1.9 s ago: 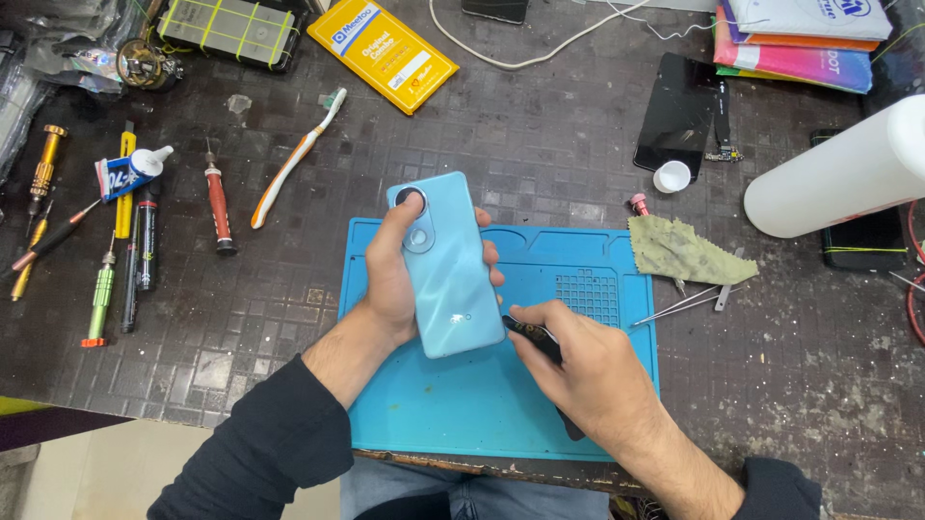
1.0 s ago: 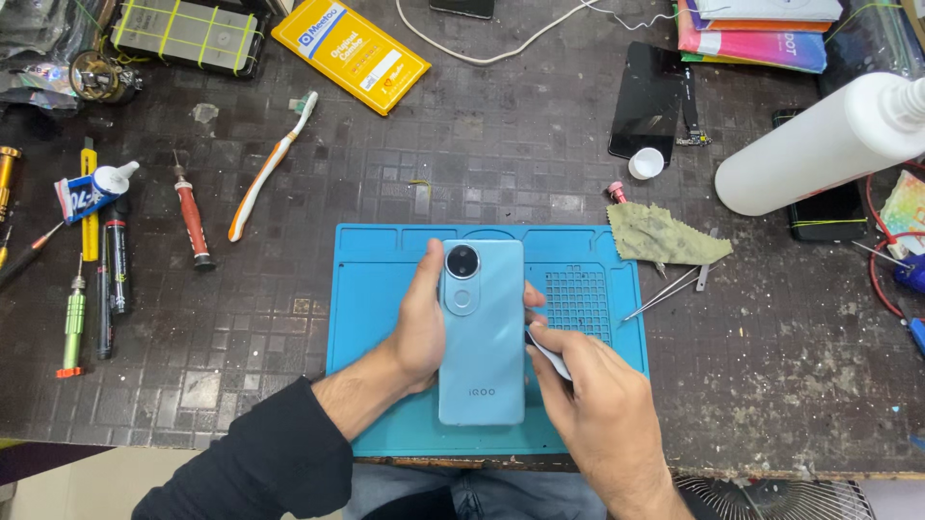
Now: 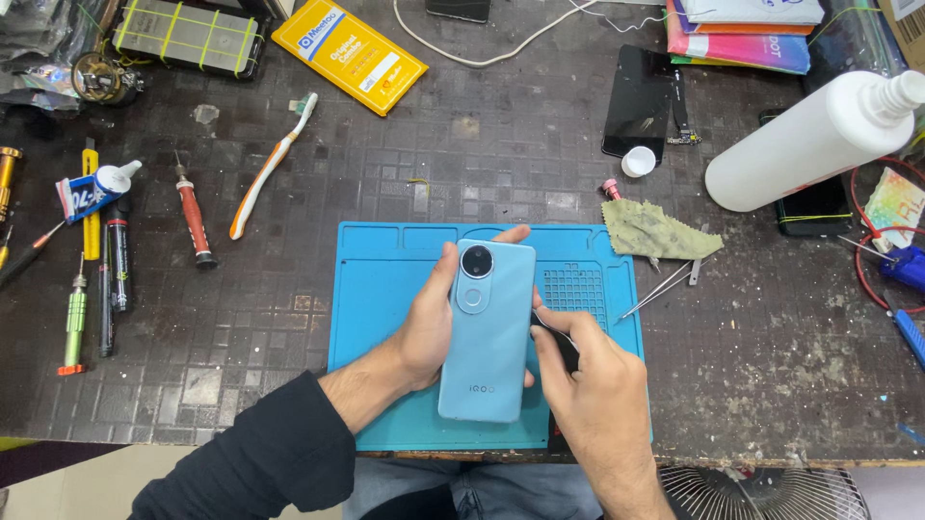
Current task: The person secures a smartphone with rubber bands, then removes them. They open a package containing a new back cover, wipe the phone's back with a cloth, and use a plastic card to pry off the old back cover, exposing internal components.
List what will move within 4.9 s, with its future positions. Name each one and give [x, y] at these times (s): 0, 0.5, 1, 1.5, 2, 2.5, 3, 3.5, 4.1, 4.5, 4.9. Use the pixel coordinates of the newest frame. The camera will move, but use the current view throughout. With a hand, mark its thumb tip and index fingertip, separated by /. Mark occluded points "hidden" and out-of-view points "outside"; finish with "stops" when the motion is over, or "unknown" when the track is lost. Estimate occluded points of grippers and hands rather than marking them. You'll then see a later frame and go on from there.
light blue smartphone: [487, 331] [491, 344] [483, 318] [459, 289] [465, 295] [469, 298] [473, 304] [466, 301] [451, 295] [542, 295] [503, 366]
light blue phone back cover: [487, 331] [491, 344] [483, 318] [459, 289] [465, 295] [469, 298] [473, 304] [466, 301] [451, 295] [545, 313] [509, 375]
black printed plastic card: [564, 358] [565, 353] [564, 352] [570, 428] [557, 450] [549, 448] [546, 444] [530, 440] [452, 424] [577, 369] [587, 378]
left hand: [448, 240]/[526, 237] [461, 246]/[536, 260] [437, 227]/[515, 224] [396, 210]/[472, 190] [422, 208]/[503, 206] [429, 212]/[509, 213] [433, 217]/[516, 218] [415, 247]/[509, 230] [419, 287]/[464, 206] [413, 301]/[551, 282] [501, 289]/[555, 337]
right hand: [538, 337]/[546, 319] [549, 303]/[559, 289] [543, 312]/[581, 285] [548, 354]/[550, 345] [527, 389]/[527, 389] [518, 392]/[520, 388] [517, 388]/[517, 387] [523, 380]/[543, 406] [489, 375]/[500, 350] [623, 328]/[624, 316] [571, 332]/[563, 313]

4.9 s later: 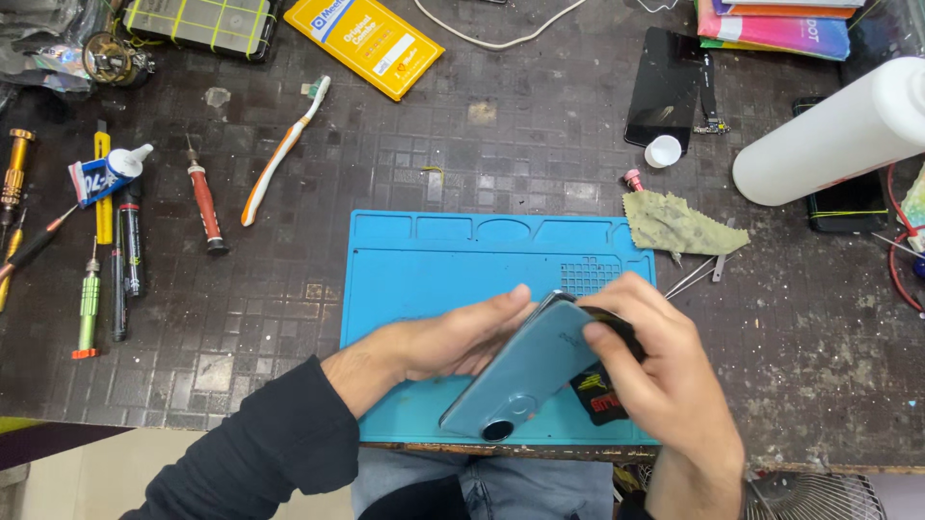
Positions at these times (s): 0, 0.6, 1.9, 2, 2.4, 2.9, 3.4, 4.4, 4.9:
light blue smartphone: [520, 361] [513, 328] [488, 366] [488, 361] [491, 338] [471, 308] [471, 305] [466, 287] [473, 309]
light blue phone back cover: [526, 371] [509, 379] [621, 279] [624, 274] [642, 257] [605, 242] [586, 247] [608, 233] [545, 206]
black printed plastic card: [607, 376] [578, 380] [633, 354] [632, 352] [644, 342] [621, 338] [600, 339] [612, 329] [656, 328]
left hand: [521, 283]/[573, 333] [512, 282]/[546, 353] [511, 254]/[562, 328] [510, 248]/[561, 332] [477, 227]/[562, 307] [408, 207]/[519, 225] [421, 221]/[505, 236] [432, 214]/[502, 222] [454, 237]/[526, 257]
right hand: [592, 329]/[583, 309] [553, 341]/[560, 329] [727, 261]/[681, 245] [730, 260]/[680, 238] [751, 266]/[705, 231] [677, 258]/[681, 248] [654, 268]/[656, 256] [628, 258]/[636, 252] [598, 210]/[595, 189]

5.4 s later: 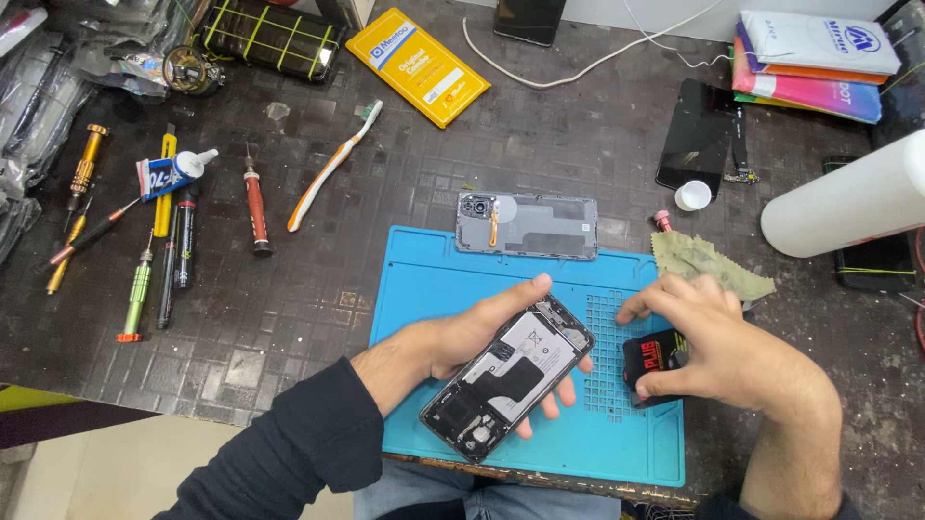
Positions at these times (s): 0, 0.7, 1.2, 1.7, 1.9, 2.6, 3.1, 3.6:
light blue smartphone: [507, 378] [507, 377] [503, 382] [547, 342] [537, 351] [530, 355] stops
black printed plastic card: [682, 355] [800, 336] stops
left hand: [542, 277]/[583, 368] [537, 266]/[584, 359] [542, 273]/[581, 366] [521, 249]/[542, 273] [525, 256]/[532, 275] [518, 251]/[516, 273] [528, 254]/[524, 272] [548, 10]/outside
right hand: [632, 394]/[622, 324] [642, 294]/[660, 262] [560, 344]/[546, 309] [609, 329]/[603, 314] [595, 329]/[596, 320] [592, 319]/[588, 315] [592, 320]/[592, 312] [599, 315]/[602, 310]

